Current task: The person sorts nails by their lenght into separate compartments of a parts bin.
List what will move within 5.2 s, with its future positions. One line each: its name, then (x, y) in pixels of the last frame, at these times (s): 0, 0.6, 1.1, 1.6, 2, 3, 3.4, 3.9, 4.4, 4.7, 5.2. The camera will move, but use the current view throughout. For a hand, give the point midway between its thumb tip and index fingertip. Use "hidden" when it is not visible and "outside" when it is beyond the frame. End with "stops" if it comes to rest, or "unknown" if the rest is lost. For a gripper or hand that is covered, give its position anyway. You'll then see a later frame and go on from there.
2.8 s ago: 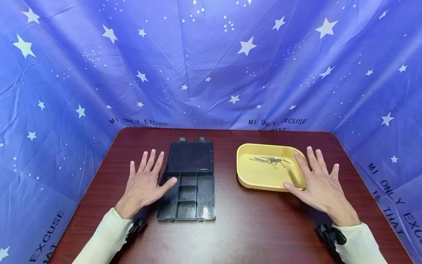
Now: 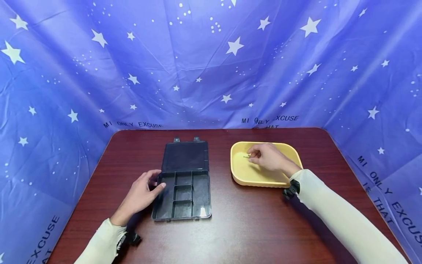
long silver nail: hidden hidden hidden (251, 159) (250, 153) (244, 144) (236, 148) (208, 159) (182, 172) (174, 181) (172, 185)
right hand: (252, 158) (252, 159) (254, 165) (254, 160) (253, 153) (246, 138) (239, 143) (210, 155) (182, 168) (174, 177) (172, 179)

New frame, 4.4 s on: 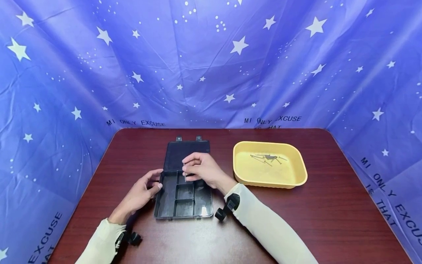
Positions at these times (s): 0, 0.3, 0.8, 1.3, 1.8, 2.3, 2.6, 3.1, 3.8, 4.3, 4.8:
long silver nail: (185, 171) (176, 180) (174, 183) (164, 192) stops
long silver nail: hidden hidden hidden hidden hidden hidden hidden hidden (258, 160) (261, 152) (258, 137)
right hand: (185, 167) (176, 176) (175, 178) (179, 174) (205, 160) (241, 151) (257, 151) (260, 161) (260, 162) (263, 150) (260, 136)

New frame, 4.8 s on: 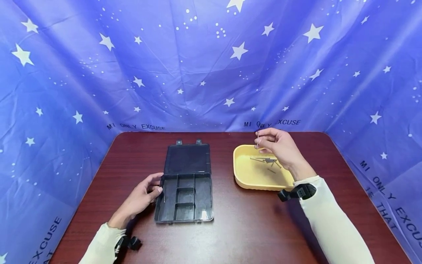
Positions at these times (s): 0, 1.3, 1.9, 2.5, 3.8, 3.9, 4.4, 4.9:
long silver nail: (258, 140) (237, 147) (203, 164) (177, 181) (172, 193) stops
right hand: (259, 139) (238, 146) (203, 163) (179, 179) (200, 169) (206, 166) (238, 154) (258, 153)

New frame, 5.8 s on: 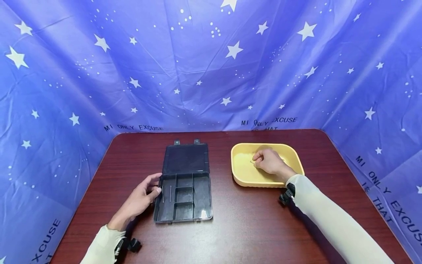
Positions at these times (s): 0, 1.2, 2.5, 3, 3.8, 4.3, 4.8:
long silver nail: (253, 162) (254, 150) (248, 141) (220, 154) (175, 180) (173, 186) (174, 195)
right hand: (258, 163) (257, 149) (249, 136) (220, 150) (175, 177) (174, 181) (185, 172)

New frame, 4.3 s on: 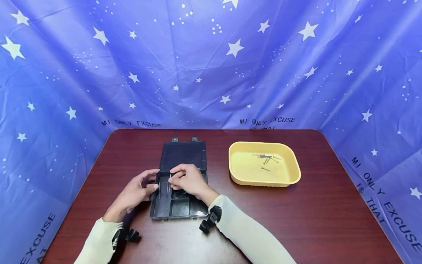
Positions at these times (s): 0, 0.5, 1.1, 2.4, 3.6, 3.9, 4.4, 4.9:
long silver nail: (171, 183) (171, 192) stops
short silver nail: (266, 169) (266, 169) (266, 169) (266, 169) (260, 166) (255, 164) (258, 163) (257, 151)
right hand: (171, 178) (183, 169) (217, 159) (266, 170) (264, 167) (259, 167) (261, 165) (260, 150)

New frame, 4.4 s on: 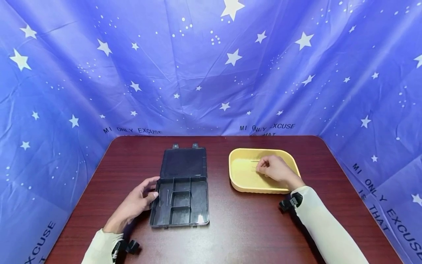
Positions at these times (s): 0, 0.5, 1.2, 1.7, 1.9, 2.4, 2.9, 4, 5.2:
short silver nail: (258, 169) (257, 157) (249, 143) (244, 144) (238, 147) (215, 165) (205, 183) (195, 184) (195, 184)
right hand: (261, 171) (260, 155) (250, 144) (245, 145) (240, 148) (217, 168) (207, 184) (227, 177) (265, 160)

